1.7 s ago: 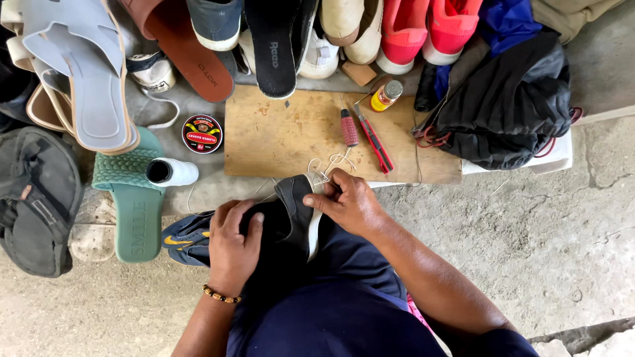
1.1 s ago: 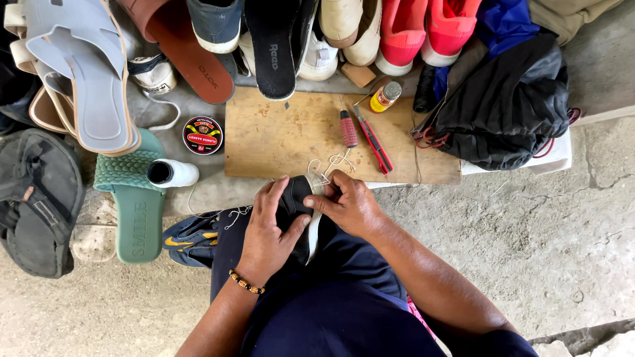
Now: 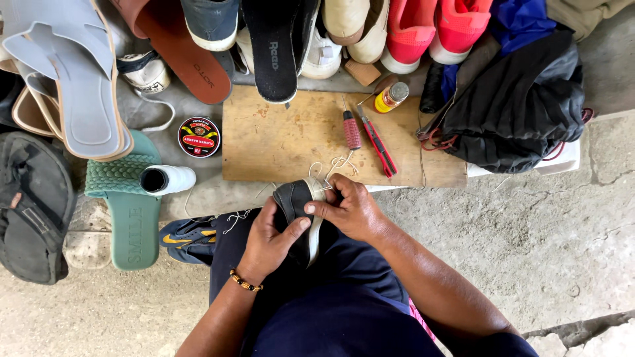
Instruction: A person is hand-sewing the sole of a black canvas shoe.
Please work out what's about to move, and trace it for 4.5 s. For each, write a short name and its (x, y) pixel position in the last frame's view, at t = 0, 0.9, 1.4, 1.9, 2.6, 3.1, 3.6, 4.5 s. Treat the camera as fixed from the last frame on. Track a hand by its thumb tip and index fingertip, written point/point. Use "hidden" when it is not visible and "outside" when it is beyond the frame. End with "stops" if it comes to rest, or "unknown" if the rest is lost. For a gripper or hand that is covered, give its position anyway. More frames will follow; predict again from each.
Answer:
left hand: (308, 217)/(297, 202) (314, 210)/(306, 208) (315, 212)/(308, 208) (315, 213)/(308, 208) (316, 213)/(309, 208) (308, 218)/(310, 213) (299, 222)/(299, 210) (301, 225)/(298, 213)
right hand: (307, 204)/(329, 200) (307, 194)/(325, 196) (310, 195)/(329, 199) (309, 195)/(329, 199) (309, 195)/(329, 199) (307, 202)/(330, 201) (328, 197)/(318, 192) (334, 194)/(327, 194)

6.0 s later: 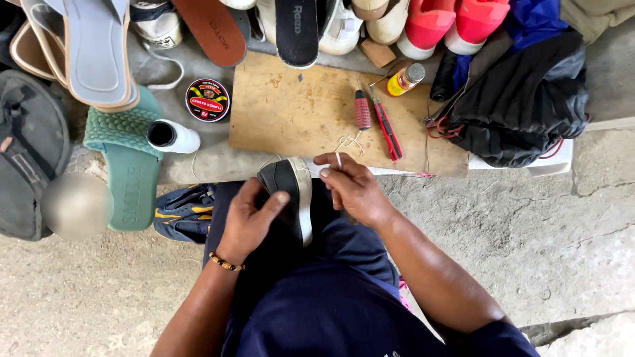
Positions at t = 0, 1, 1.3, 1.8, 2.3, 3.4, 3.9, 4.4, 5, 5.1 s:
wooden-handled stitching awl: (339, 173) (322, 174) (322, 173) (320, 174) (337, 208) (269, 130) (275, 130) stops
red utility knife: (386, 126) (386, 126) (386, 126) (386, 126) (386, 126) (387, 119) (344, 109) (341, 103) stops
pink-handled awl: (362, 110) (362, 110) (362, 110) (362, 110) (362, 110) (362, 110) (362, 110) (371, 98) stops
left hand: (284, 195)/(278, 186) (233, 185)/(243, 196) (272, 187)/(269, 187) (242, 195)/(239, 212) (290, 224)/(281, 206) (269, 141)/(271, 122) (279, 138)/(280, 122) stops
right hand: (324, 172)/(318, 165) (291, 186)/(322, 175) (292, 184)/(322, 174) (291, 185)/(322, 178) (348, 166)/(317, 166) (389, 132)/(397, 122) (348, 118)/(342, 103) (345, 115)/(341, 92) (341, 113)/(332, 93) (339, 112)/(331, 92)

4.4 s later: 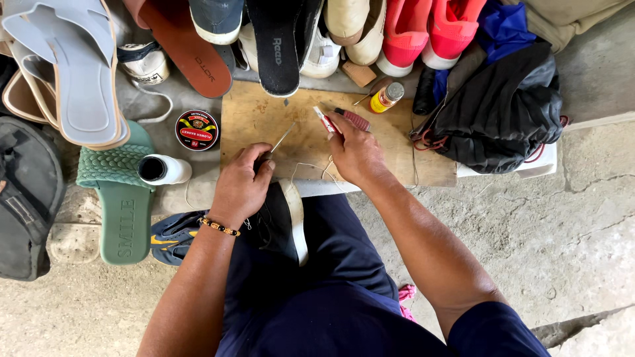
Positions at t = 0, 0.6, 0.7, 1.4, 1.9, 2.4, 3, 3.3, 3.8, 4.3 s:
red utility knife: (328, 124) (324, 125) (324, 123) (323, 122) (319, 118) (319, 119) (320, 123) (321, 127) (320, 133) (330, 143)
right hand: (333, 135)/(327, 113) (328, 133)/(319, 115) (326, 133)/(317, 114) (327, 131)/(317, 113) (324, 131)/(315, 120) (324, 135)/(316, 123) (325, 142)/(318, 125) (325, 145)/(319, 128) (325, 152)/(320, 134) (334, 158)/(330, 132)

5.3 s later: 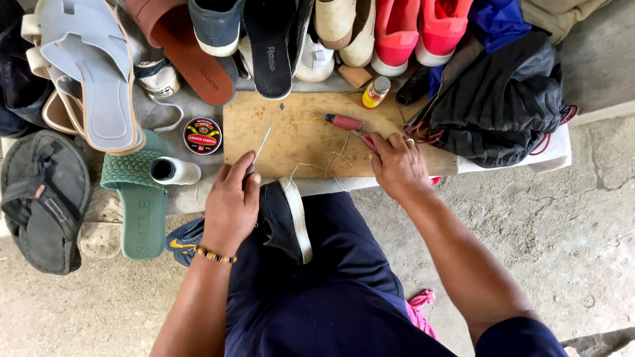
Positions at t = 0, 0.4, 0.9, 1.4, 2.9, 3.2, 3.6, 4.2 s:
wooden-handled stitching awl: (251, 167) (288, 194) (322, 206) (337, 208) (328, 196) (330, 199) (332, 200) (325, 195)
red utility knife: (371, 145) (383, 140) stops
left hand: (254, 178)/(252, 154) (292, 211)/(284, 195) (295, 219)/(290, 208) (268, 217)/(245, 215) (292, 207)/(293, 199) stops
right hand: (373, 155)/(371, 136) (347, 171)/(355, 152) (321, 228)/(317, 193) (331, 219)/(328, 206) (336, 203)/(320, 191) (335, 208)/(319, 191) (325, 207)/(323, 192) (334, 203)/(320, 191)

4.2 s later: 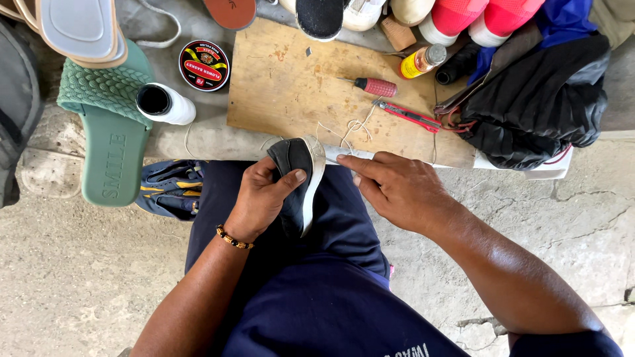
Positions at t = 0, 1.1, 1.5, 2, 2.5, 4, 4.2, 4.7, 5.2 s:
wooden-handled stitching awl: (349, 167) (348, 158) (345, 159) (345, 161) (335, 154) (325, 153) stops
left hand: (298, 171)/(300, 160) (305, 170)/(304, 162) (301, 171)/(299, 164) (300, 172)/(299, 164) (304, 170)/(302, 163) (300, 169)/(300, 163) (301, 169)/(299, 164) (307, 173)/(297, 170) (283, 173)/(287, 156)
right hand: (359, 178)/(342, 160) (359, 162)/(334, 155) (360, 169)/(335, 153) (360, 170)/(333, 154) (358, 161)/(330, 155) (345, 162)/(322, 155) (342, 154)/(320, 156) (338, 159)/(336, 155) (338, 156)/(343, 152)

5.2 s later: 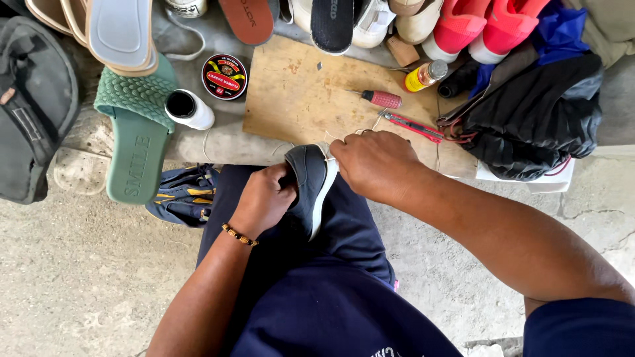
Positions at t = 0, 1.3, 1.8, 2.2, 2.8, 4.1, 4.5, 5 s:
wooden-handled stitching awl: (335, 162) (332, 161) (352, 152) (376, 179) (347, 160) (455, 199) (359, 200) (338, 164)
white sewing thread: (337, 140) (331, 139) (336, 144) (346, 151) (332, 154) (396, 140) (338, 156) (332, 160)
left hand: (291, 179)/(295, 164) (291, 180)/(301, 168) (291, 178)/(300, 168) (288, 171)/(296, 157) (238, 183)/(244, 168) (244, 192)/(234, 211) (275, 184)/(276, 173) (277, 183)/(268, 193)
right hand: (344, 162)/(349, 159) (331, 163)/(343, 159) (329, 165)/(369, 153) (362, 146)/(366, 167) (342, 162)/(340, 156) (563, 163)/(564, 92) (352, 165)/(330, 143) (302, 174)/(335, 166)

